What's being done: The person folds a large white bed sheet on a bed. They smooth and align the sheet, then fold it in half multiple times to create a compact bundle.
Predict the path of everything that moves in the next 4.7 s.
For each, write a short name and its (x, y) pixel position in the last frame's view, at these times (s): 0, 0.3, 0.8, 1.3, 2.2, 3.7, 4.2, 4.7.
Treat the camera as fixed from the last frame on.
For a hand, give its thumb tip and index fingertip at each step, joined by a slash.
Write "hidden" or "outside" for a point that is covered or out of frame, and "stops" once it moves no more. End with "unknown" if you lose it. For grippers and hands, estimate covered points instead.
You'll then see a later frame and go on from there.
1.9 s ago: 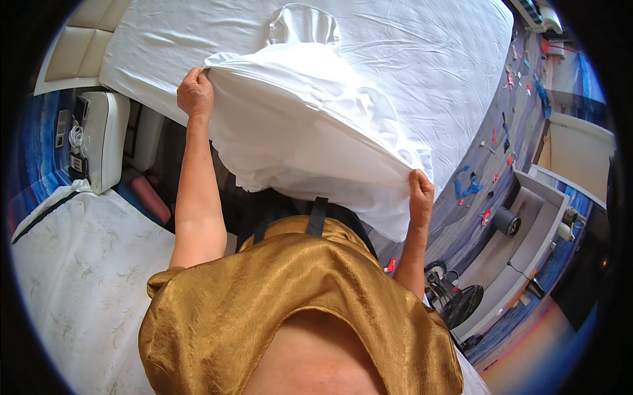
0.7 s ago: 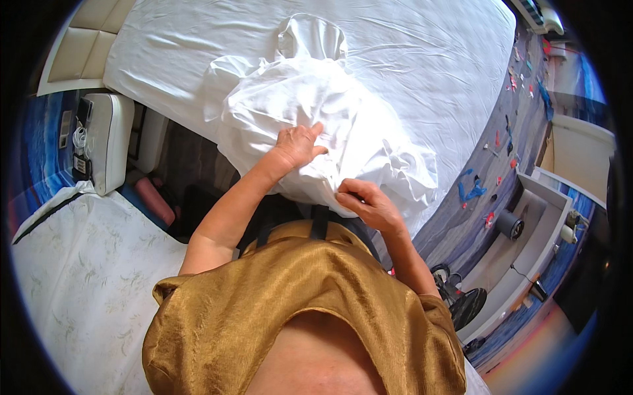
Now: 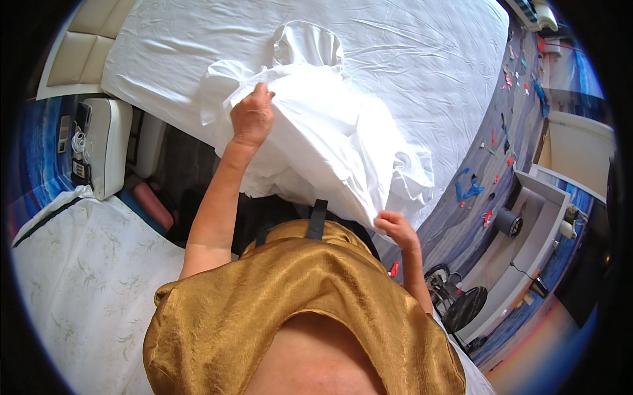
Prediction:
large white bed sheet: (318, 128) (319, 128) (304, 130) (320, 137) (312, 136) (326, 112) (327, 111) (330, 115)
left hand: (271, 93)/(267, 98) (246, 129)/(247, 140) (210, 186)/(210, 195) (322, 131)/(331, 112) (265, 205)/(258, 201) (308, 103)/(299, 77) (333, 159)/(308, 142) (315, 149)/(311, 148)
right hand: (378, 220)/(379, 226) (374, 191)/(378, 193) (355, 136)/(359, 127) (355, 226)/(353, 218) (353, 160)/(352, 145) (366, 115)/(380, 104) (381, 144)/(382, 139) (447, 167)/(442, 164)

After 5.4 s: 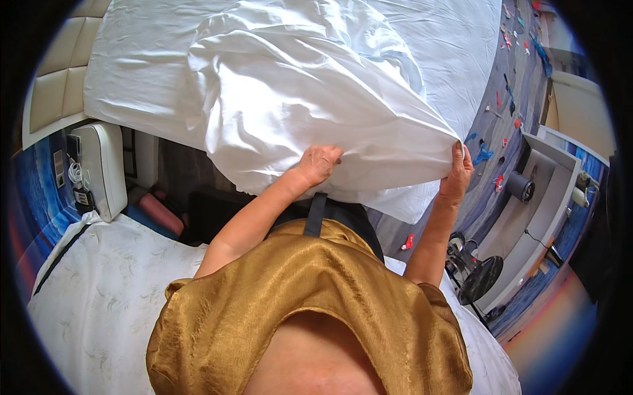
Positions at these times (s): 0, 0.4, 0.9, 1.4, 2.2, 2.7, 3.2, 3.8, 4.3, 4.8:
large white bed sheet: (318, 107) (323, 109) (319, 109) (319, 113) (319, 107) (317, 107) (314, 106) (311, 105) (308, 116) (317, 110)
left hand: (336, 161)/(335, 157) (278, 137)/(281, 135) (281, 113)/(289, 113) (259, 47)/(258, 46) (308, 150)/(318, 147) (270, 161)/(274, 161) (260, 160)/(263, 157) (277, 148)/(273, 143) (154, 91)/(160, 84) (258, 54)/(244, 41)
right hand: (458, 144)/(452, 142) (455, 147)/(449, 146) (402, 131)/(423, 119) (394, 120)/(394, 121) (346, 147)/(350, 145) (346, 167)/(349, 163) (390, 184)/(393, 183) (331, 139)/(340, 145) (466, 150)/(459, 147) (437, 110)/(425, 114)

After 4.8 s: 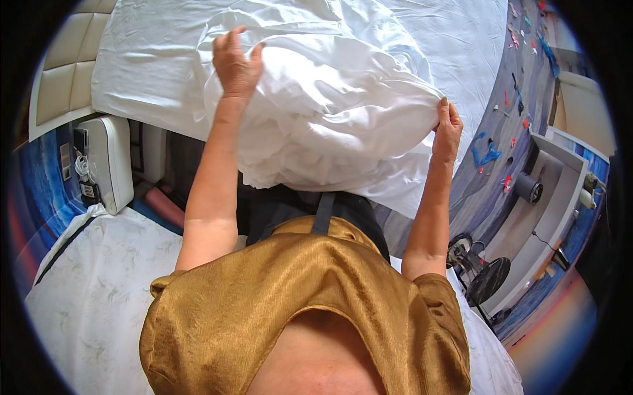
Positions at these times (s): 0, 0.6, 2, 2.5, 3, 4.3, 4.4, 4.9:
large white bed sheet: (324, 101) (337, 104) (310, 103) (315, 95) (322, 96) stops
left hand: (264, 45)/(250, 32) (299, 95)/(310, 86) (228, 171)/(233, 159) (244, 81)/(245, 76) (305, 87)/(296, 68) (304, 76)/(297, 84) (301, 74)/(291, 80) (335, 124)/(330, 114)
right hand: (445, 101)/(433, 105) (483, 152)/(477, 146) (382, 93)/(381, 95) (380, 69)/(386, 66) (306, 140)/(307, 134) (364, 99)/(355, 107) (366, 99)/(355, 104) (364, 104)/(351, 100)

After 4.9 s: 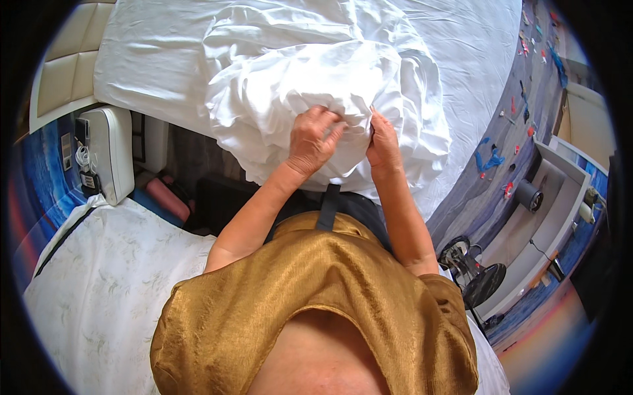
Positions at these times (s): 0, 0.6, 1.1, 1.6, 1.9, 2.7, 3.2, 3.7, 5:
large white bed sheet: (328, 101) (328, 100) (327, 98) (321, 106) (316, 116) (310, 152) (307, 153) (336, 153) (315, 101)
left hand: (343, 129)/(339, 118) (333, 119)/(332, 114) (314, 104)/(313, 107) (292, 172)/(294, 174) (297, 181)/(300, 182) (340, 146)/(334, 142) (326, 146)/(334, 125) (284, 97)/(299, 79) (259, 110)/(260, 95)
right hand: (372, 109)/(360, 104) (373, 104)/(363, 107) (400, 92)/(392, 99) (341, 168)/(346, 152) (314, 182)/(314, 172) (415, 187)/(423, 188) (455, 201)/(465, 203) (588, 279)/(602, 270) (332, 118)/(338, 117)

